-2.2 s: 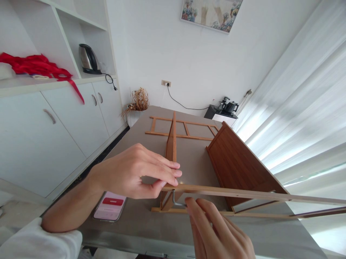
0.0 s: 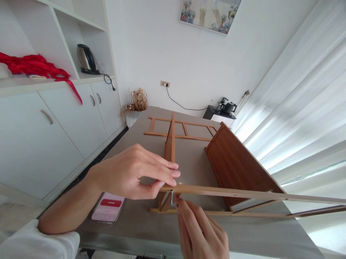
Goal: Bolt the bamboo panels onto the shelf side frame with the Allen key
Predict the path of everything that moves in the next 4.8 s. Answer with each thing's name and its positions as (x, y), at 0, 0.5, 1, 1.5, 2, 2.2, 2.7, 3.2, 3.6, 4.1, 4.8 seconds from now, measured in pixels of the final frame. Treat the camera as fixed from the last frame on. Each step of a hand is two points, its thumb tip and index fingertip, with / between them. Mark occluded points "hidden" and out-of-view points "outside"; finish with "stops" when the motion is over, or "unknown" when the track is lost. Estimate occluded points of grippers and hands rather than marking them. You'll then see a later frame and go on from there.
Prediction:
left hand: (158, 179)/(176, 187) (158, 179)/(176, 187) (158, 179)/(175, 187) (157, 178)/(174, 186) (158, 179)/(175, 186) (158, 178)/(175, 186) (159, 180)/(175, 187) (160, 178)/(175, 186) (165, 175)/(184, 178) (170, 179)/(178, 184) (165, 192)/(175, 189)
right hand: (187, 214)/(178, 201) (199, 213)/(187, 203) (181, 213)/(176, 207) (168, 210)/(161, 209) (164, 211)/(158, 210) (164, 213)/(159, 210) (176, 214)/(171, 205) (185, 211)/(181, 203) (186, 211)/(181, 202) (187, 210)/(181, 201) (197, 214)/(186, 205)

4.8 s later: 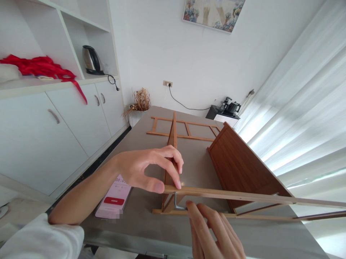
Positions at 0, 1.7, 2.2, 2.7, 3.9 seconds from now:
left hand: (167, 192)/(178, 190) (163, 191)/(186, 188) stops

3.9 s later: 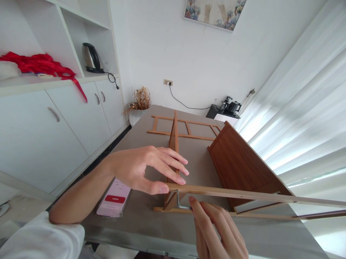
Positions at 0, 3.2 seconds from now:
right hand: (201, 214)/(191, 202) (215, 210)/(198, 200)

